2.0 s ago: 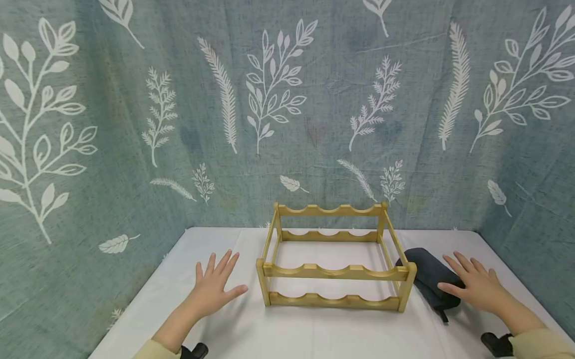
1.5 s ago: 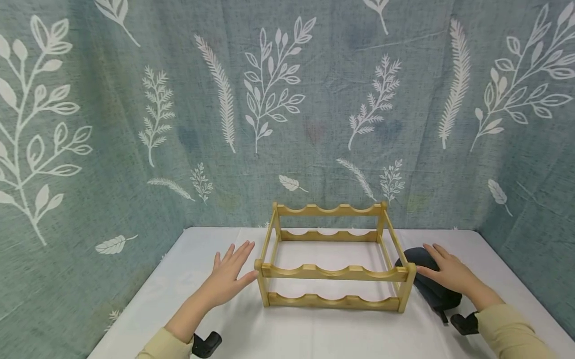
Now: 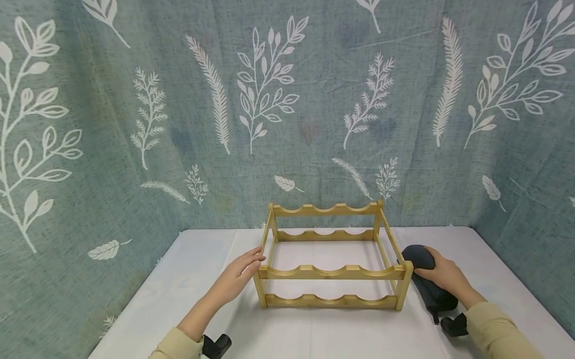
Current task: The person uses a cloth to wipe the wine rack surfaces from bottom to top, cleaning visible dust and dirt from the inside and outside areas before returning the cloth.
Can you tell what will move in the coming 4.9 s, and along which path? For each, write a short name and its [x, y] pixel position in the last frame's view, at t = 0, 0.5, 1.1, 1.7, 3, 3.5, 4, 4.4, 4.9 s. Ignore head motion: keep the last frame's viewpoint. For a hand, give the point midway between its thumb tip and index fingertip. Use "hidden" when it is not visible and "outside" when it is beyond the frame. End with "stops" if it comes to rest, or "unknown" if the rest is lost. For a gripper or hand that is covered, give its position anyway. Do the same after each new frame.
dark blue-gray cloth: [428, 279] [443, 266] [439, 258] [372, 295] [298, 319] [327, 321] [364, 327] [401, 331] [368, 338]
right hand: [408, 257] [422, 245] [415, 233] [348, 278] [275, 310] [306, 315] [345, 319] [379, 322] [344, 329]

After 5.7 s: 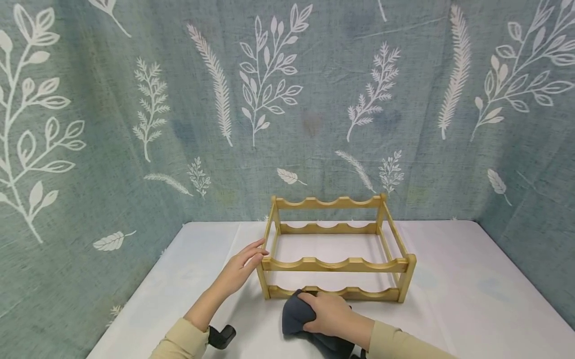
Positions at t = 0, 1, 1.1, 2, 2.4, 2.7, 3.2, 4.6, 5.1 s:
dark blue-gray cloth: [311, 323] [401, 323] [406, 323] [431, 303] [431, 303] [424, 324] [429, 322] [432, 321] [440, 290]
right hand: [289, 312] [378, 312] [385, 312] [408, 293] [407, 296] [401, 314] [405, 313] [408, 309] [418, 280]

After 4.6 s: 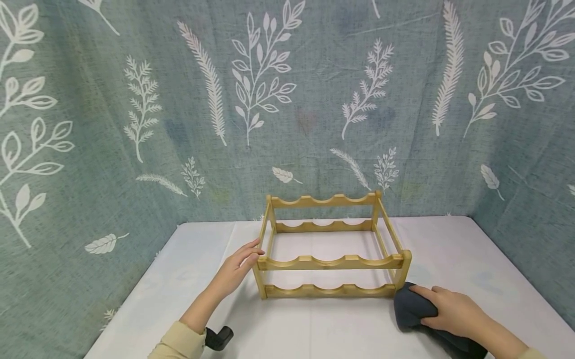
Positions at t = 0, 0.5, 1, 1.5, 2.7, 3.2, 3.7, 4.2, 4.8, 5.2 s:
dark blue-gray cloth: [428, 317] [436, 287] [363, 291] [289, 303] [370, 288] [415, 287] [402, 293] [309, 290] [294, 292] [331, 291]
right hand: [404, 306] [413, 277] [341, 284] [267, 296] [350, 284] [394, 284] [380, 289] [290, 287] [274, 287] [311, 285]

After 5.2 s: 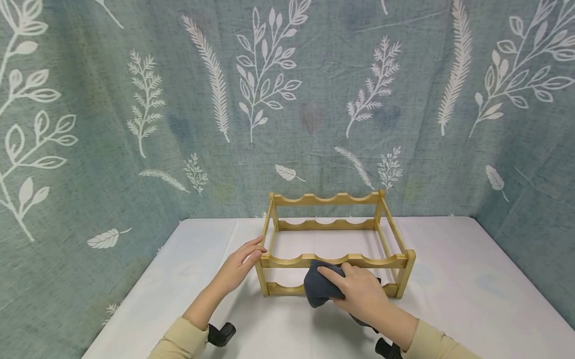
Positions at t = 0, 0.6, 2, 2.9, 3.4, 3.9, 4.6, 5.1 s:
dark blue-gray cloth: [334, 290] [386, 295] [392, 289] [275, 298] [282, 310] [273, 308] [302, 309] [384, 284]
right hand: [314, 283] [365, 286] [369, 280] [255, 291] [261, 301] [251, 299] [280, 299] [359, 268]

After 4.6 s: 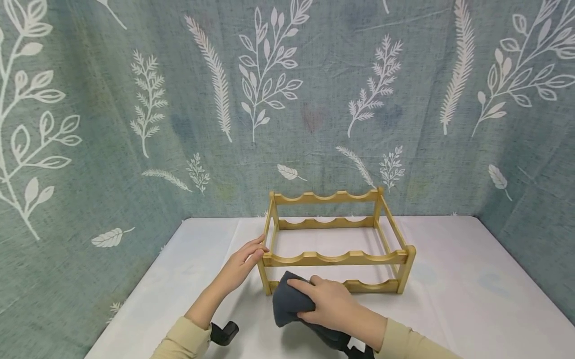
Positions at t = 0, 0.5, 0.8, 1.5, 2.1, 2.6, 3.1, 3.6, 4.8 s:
dark blue-gray cloth: [304, 308] [386, 283] [430, 261] [436, 260] [430, 286] [431, 288] [445, 284] [454, 279] [303, 256]
wooden wine rack: [332, 243] [332, 243] [332, 243] [333, 245] [334, 256] [334, 258] [340, 266] [345, 271] [345, 273]
left hand: [256, 250] [257, 250] [256, 249] [256, 250] [250, 239] [249, 243] [251, 265] [257, 285] [256, 287]
right hand: [282, 298] [361, 267] [404, 242] [404, 241] [397, 266] [397, 269] [411, 268] [419, 261] [280, 251]

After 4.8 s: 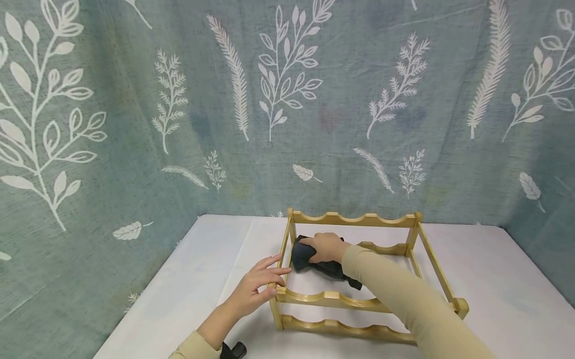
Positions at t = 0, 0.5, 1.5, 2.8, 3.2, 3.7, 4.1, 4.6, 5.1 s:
dark blue-gray cloth: [317, 258] [343, 256] hidden [357, 251] [380, 252] [343, 253] [312, 236] [318, 230] [339, 230]
right hand: [293, 252] [322, 252] unknown

